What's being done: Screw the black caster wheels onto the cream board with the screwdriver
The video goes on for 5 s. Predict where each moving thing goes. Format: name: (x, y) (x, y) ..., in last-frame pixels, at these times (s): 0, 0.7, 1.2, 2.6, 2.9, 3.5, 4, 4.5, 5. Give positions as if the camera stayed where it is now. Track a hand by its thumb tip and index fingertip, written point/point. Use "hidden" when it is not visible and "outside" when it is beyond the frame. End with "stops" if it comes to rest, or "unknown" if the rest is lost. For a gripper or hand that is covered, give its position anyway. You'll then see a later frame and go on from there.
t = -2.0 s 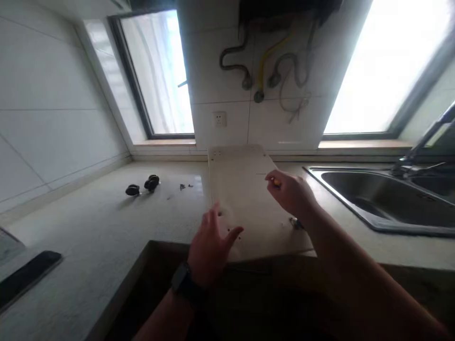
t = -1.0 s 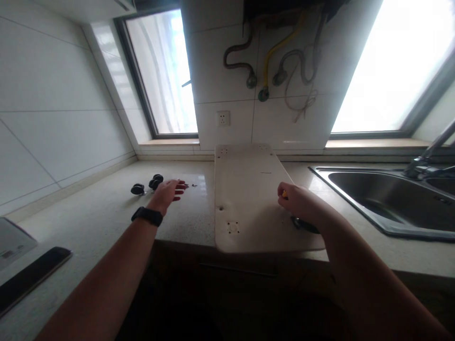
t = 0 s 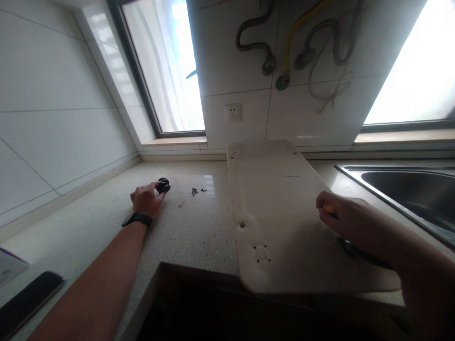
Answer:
yellow and black screwdriver: (330, 208) (330, 209) (332, 209) (332, 210) (333, 210) (333, 209) (322, 227) (307, 234) (291, 241)
black caster wheel: (160, 189) (264, 236) (273, 245) (274, 249) (274, 250) (274, 252) (272, 252) (270, 249) (269, 249)
left hand: (166, 192)/(160, 184) (257, 242)/(257, 213) (265, 249)/(264, 223) (267, 262)/(271, 234) (266, 262)/(273, 235) (265, 263)/(274, 237) (264, 261)/(275, 237) (268, 271)/(268, 235) (258, 268)/(271, 238)
right hand: (320, 213)/(324, 215) (322, 212)/(323, 212) (323, 211)/(325, 213) (320, 210)/(326, 214) (321, 210)/(328, 215) (322, 211)/(328, 215) (307, 226)/(305, 222) (276, 259)/(266, 238) (277, 261)/(270, 243)

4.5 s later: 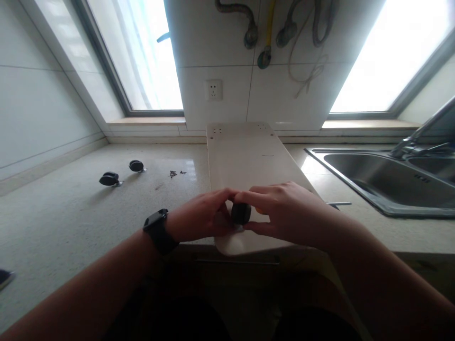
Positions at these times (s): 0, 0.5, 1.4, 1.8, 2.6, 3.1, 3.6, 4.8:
yellow and black screwdriver: (275, 200) (261, 207) (259, 208) stops
left hand: (241, 234)/(242, 205) (232, 233)/(244, 207) (233, 230)/(242, 213) (236, 227)/(240, 213) (236, 226)/(243, 205) (233, 223)/(241, 208) (233, 223)/(242, 205) (237, 228)/(243, 205)

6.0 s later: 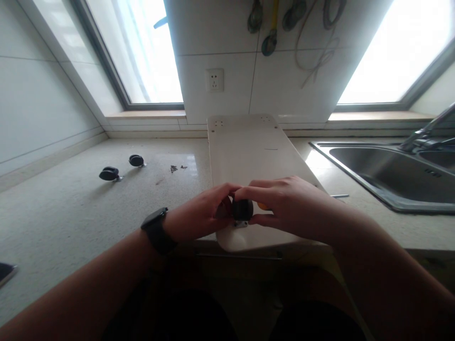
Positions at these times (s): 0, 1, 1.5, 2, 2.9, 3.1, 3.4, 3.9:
cream board: (258, 176) (258, 176) (258, 176) (258, 176) (258, 176) (258, 176) (259, 171) (258, 163)
yellow and black screwdriver: (264, 207) (264, 204) (264, 204) (265, 205) (263, 207) (263, 207) (265, 206) (261, 189)
black caster wheel: (242, 209) (242, 209) (242, 210) (241, 210) (241, 210) (241, 209) (240, 204) (239, 187)
small dark screw: hidden hidden hidden hidden hidden (195, 166) (208, 170) (216, 178)
left hand: (242, 222)/(247, 199) (242, 228)/(247, 202) (240, 232)/(250, 204) (163, 166)/(163, 164) (175, 171)/(176, 171) (194, 168)/(193, 168) (207, 171)/(207, 172) (214, 179)/(214, 179)
right hand: (252, 219)/(242, 206) (253, 221)/(241, 207) (252, 220)/(239, 206) (251, 218)/(232, 203) (252, 218)/(232, 203) (255, 218)/(234, 203) (253, 214)/(232, 195) (250, 193)/(231, 177)

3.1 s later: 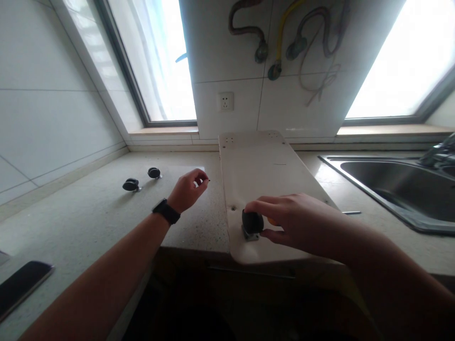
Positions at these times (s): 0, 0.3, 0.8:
cream board: (269, 189) (269, 188) (267, 180)
yellow and black screwdriver: (274, 222) (276, 221) (271, 204)
black caster wheel: (252, 223) (252, 218) (250, 202)
small dark screw: (208, 180) (221, 184) (229, 192)
left hand: (207, 182)/(206, 182) (221, 186)/(220, 186) (227, 194)/(227, 193)
right hand: (266, 232)/(246, 217) (265, 228)/(245, 209) (260, 208)/(243, 192)

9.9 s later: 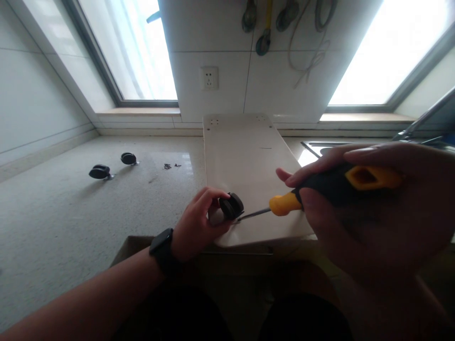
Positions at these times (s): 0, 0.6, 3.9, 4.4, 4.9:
yellow and black screwdriver: (323, 191) hidden hidden (289, 194) (291, 200)
left hand: (230, 220)/(229, 200) (230, 219)/(228, 200) (223, 221)/(238, 191) stops

